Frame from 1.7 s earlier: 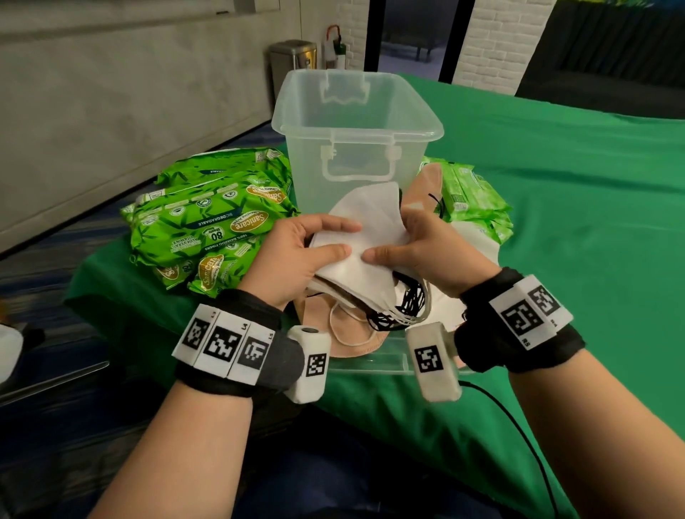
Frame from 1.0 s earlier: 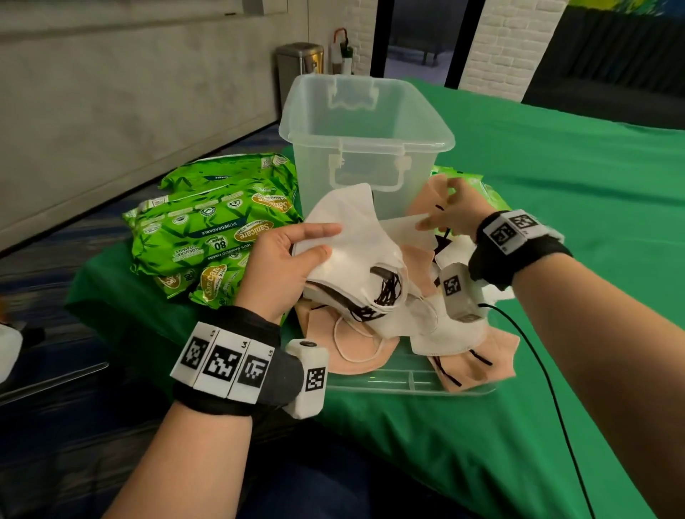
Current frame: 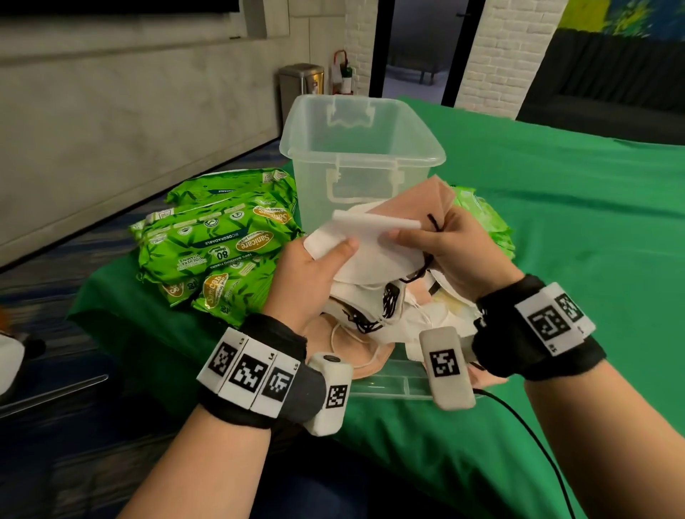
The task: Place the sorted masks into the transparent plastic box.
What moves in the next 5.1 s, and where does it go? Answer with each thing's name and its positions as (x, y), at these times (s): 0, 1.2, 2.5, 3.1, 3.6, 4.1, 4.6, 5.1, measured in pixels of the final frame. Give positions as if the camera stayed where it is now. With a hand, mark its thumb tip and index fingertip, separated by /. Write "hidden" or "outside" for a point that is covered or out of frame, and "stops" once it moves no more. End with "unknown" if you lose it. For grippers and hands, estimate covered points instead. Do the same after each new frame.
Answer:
stack of face masks: (359, 294) (340, 273) (351, 283) (341, 262) (347, 262) (359, 255) (363, 263) (364, 263)
peach mask with white lining: (385, 230) (393, 248) (373, 251) (357, 249) (360, 262) (375, 267) (376, 271) (373, 266)
left hand: (355, 241)/(357, 235) (359, 254)/(352, 235) (346, 227)/(356, 240) (329, 234)/(341, 218) (351, 247)/(349, 225) (361, 252)/(361, 233) (367, 262)/(363, 224) (357, 245)/(352, 210)
right hand: (382, 239)/(388, 216) (410, 236)/(410, 210) (376, 225)/(401, 228) (358, 243)/(377, 232) (369, 234)/(367, 222) (376, 235)/(392, 239) (370, 236)/(394, 237) (376, 246)/(398, 246)

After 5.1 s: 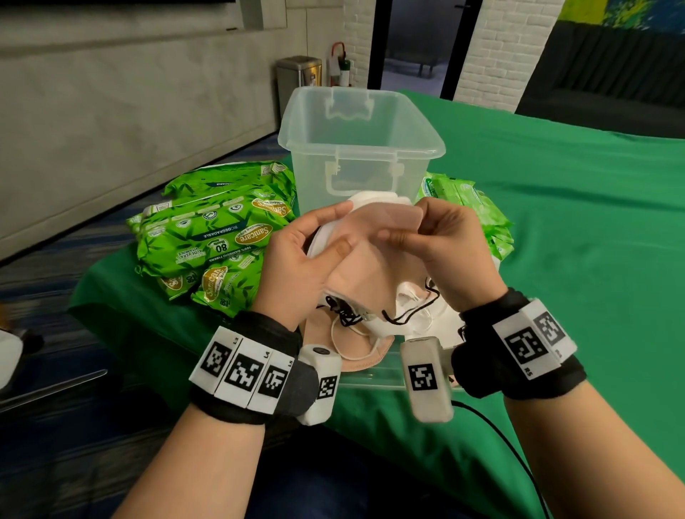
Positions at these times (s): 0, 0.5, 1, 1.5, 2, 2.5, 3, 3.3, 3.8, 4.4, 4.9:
stack of face masks: (364, 255) (366, 259) (359, 280) (339, 234) (291, 224) (297, 233) (322, 243) (308, 240) (342, 246) (362, 253) (376, 275)
peach mask with white lining: (372, 257) (370, 255) (359, 277) (339, 229) (291, 219) (297, 228) (322, 240) (306, 235) hidden hidden hidden
peach mask with white lining: hidden hidden hidden (370, 302) (370, 302) (367, 275) (375, 198) hidden (395, 240) (396, 269) (395, 285)
left hand: (357, 236)/(352, 201) (351, 234)/(350, 207) (355, 251)/(372, 228) (334, 245)/(324, 201) (289, 236)/(291, 218) (289, 241)/(289, 222) (308, 210)/(325, 225) (281, 186)/(334, 225) (351, 244)/(338, 194) (344, 202)/(371, 227) (384, 279)/(375, 220)
right hand: (375, 238)/(398, 237) (367, 235)/(382, 225) (358, 235)/(357, 218) (388, 260)/(384, 237) (381, 266)/(399, 247) (387, 270)/(401, 233) (403, 198)/(420, 167) (410, 211)/(409, 169) (434, 197)/(432, 188) (383, 239)/(397, 188) (365, 261)/(387, 222)

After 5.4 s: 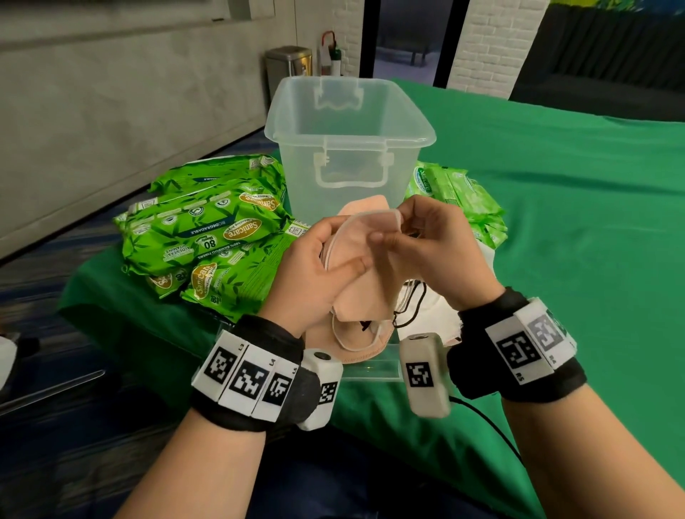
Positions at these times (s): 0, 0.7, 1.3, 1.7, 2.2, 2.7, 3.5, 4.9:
stack of face masks: (364, 262) (365, 250) (351, 239) (339, 245) (340, 252) (347, 262) (346, 292) (353, 306)
peach mask with white lining: (367, 265) (367, 247) (348, 240) (343, 245) (338, 235) (344, 247) hidden hidden
white face mask: (442, 256) (442, 256) (454, 260) (458, 262) (448, 252) (431, 212) (430, 247) (417, 179)
black face mask: (416, 242) (416, 242) (416, 242) (416, 242) (412, 223) (370, 170) (342, 218) (376, 248)
pale yellow face mask: (444, 287) (444, 287) (444, 287) (444, 287) (437, 273) (389, 230) (359, 274) (369, 303)
left hand: (371, 258)/(365, 224) (350, 236)/(363, 186) (335, 237)/(330, 212) (330, 241)/(335, 222) (329, 242)/(334, 223) (329, 206)/(349, 214) (336, 242)/(311, 187) (341, 226)/(360, 245)
right hand: (368, 236)/(393, 232) (366, 211)/(370, 215) (393, 267)/(394, 246) (445, 263)/(447, 228) (433, 239)/(447, 236) (421, 182)/(414, 180) (420, 210)/(419, 206) (415, 186)/(432, 179)

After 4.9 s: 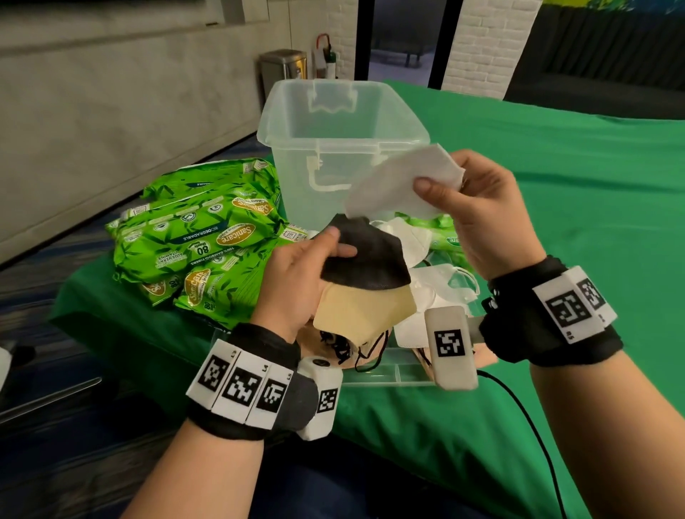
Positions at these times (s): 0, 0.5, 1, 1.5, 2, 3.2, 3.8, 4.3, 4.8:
stack of face masks: (348, 310) (344, 317) (347, 312) (348, 327) (354, 321) (329, 227) (330, 258) (334, 280) (326, 262)
peach mask with white lining: hidden hidden hidden hidden hidden (331, 211) (330, 255) hidden hidden
white face mask: (405, 184) (379, 272) (369, 282) (393, 270) (386, 284) (367, 285) (389, 212) (355, 267) (393, 243)
black face mask: (366, 254) (336, 224) (344, 214) (344, 258) (350, 246) (384, 237) (415, 247) (350, 260) (387, 243)
pale yellow face mask: (362, 308) (344, 312) (337, 317) (362, 326) (363, 332) (331, 262) (363, 173) (341, 238) (340, 248)
left hand: (334, 230)/(354, 249) (333, 237)/(340, 259) (347, 232)/(352, 247) (377, 283)/(377, 244) (369, 286)/(361, 226) (327, 235)/(334, 214) (311, 216)/(322, 213) (328, 230)/(335, 237) (311, 223)/(314, 222)
right hand: (407, 189)/(425, 182) (434, 247)/(401, 232) (349, 260)/(352, 239) (384, 247)/(378, 228) (359, 263)/(361, 242) (372, 260)/(371, 234) (410, 189)/(430, 187) (367, 261)/(354, 245) (397, 221)/(376, 213)

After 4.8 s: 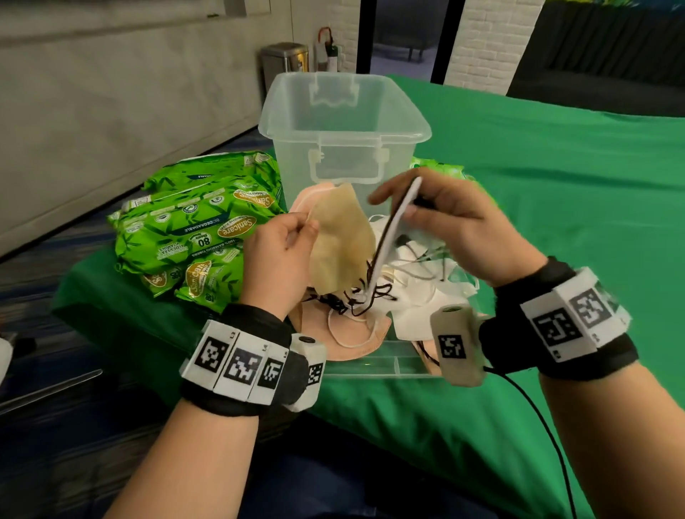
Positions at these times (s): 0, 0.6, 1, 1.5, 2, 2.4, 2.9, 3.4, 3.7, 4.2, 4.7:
stack of face masks: (326, 255) (335, 257) (340, 256) (349, 264) (331, 241) (350, 252) (351, 255) (353, 256) (356, 259) (352, 255) (362, 257)
white face mask: (394, 235) (370, 262) (360, 265) (360, 262) (371, 236) (353, 252) (353, 255) (356, 261) (358, 260) (354, 262) (363, 259)
black face mask: (387, 235) (404, 278) hidden hidden hidden hidden hidden (398, 254) (399, 254) (405, 257) (411, 259)
pale yellow face mask: (340, 241) (330, 262) (333, 219) hidden hidden hidden hidden hidden hidden hidden hidden
left hand: (312, 216)/(315, 215) (330, 226)/(342, 223) (325, 224)/(353, 231) (353, 228)/(359, 235) (316, 210)/(340, 220) (346, 235)/(349, 217) (344, 245)/(338, 192) (346, 245)/(341, 192) (348, 250)/(349, 196) (340, 244)/(339, 195) (348, 241)/(350, 202)
right hand: (398, 213)/(376, 206) (369, 230)/(368, 192) (366, 236)/(362, 199) (368, 233)/(373, 210) (382, 223)/(382, 213) (349, 228)/(367, 200) (351, 234)/(356, 181) (357, 223)/(371, 207) (355, 224)/(361, 193) (367, 217)/(370, 200) (364, 212)/(378, 184)

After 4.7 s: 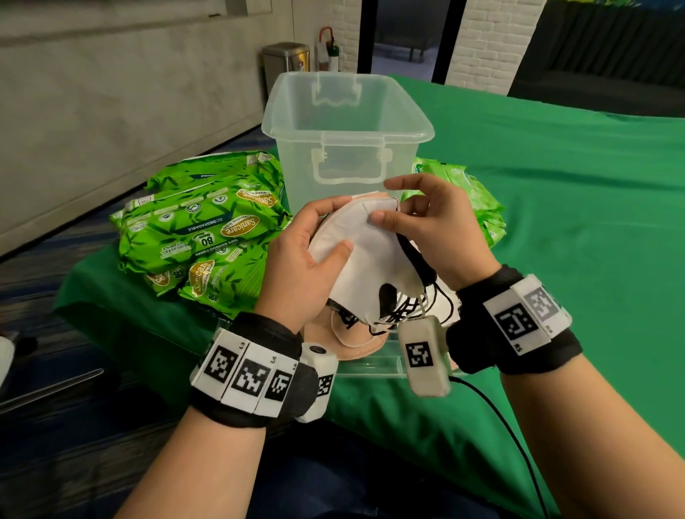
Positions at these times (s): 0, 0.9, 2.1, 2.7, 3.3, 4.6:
stack of face masks: (366, 257) (352, 249) (354, 252) (358, 257) (361, 258) (337, 229)
white face mask: (367, 259) (351, 249) (360, 255) (363, 260) (363, 265) (334, 229)
black face mask: (415, 259) hidden (360, 198) (347, 218) (363, 214) (362, 211)
pale yellow face mask: hidden hidden (317, 234) (329, 227) (337, 221) hidden
left hand: (352, 241)/(354, 202) (350, 240)/(346, 204) (356, 244)/(352, 201) (357, 247)/(353, 191) (358, 241)/(356, 196) (320, 232)/(321, 204)
right hand: (368, 212)/(383, 184) (349, 219)/(372, 213) (357, 229)/(379, 197) (357, 228)/(359, 197) (355, 225)/(373, 219) (377, 267)/(372, 222)

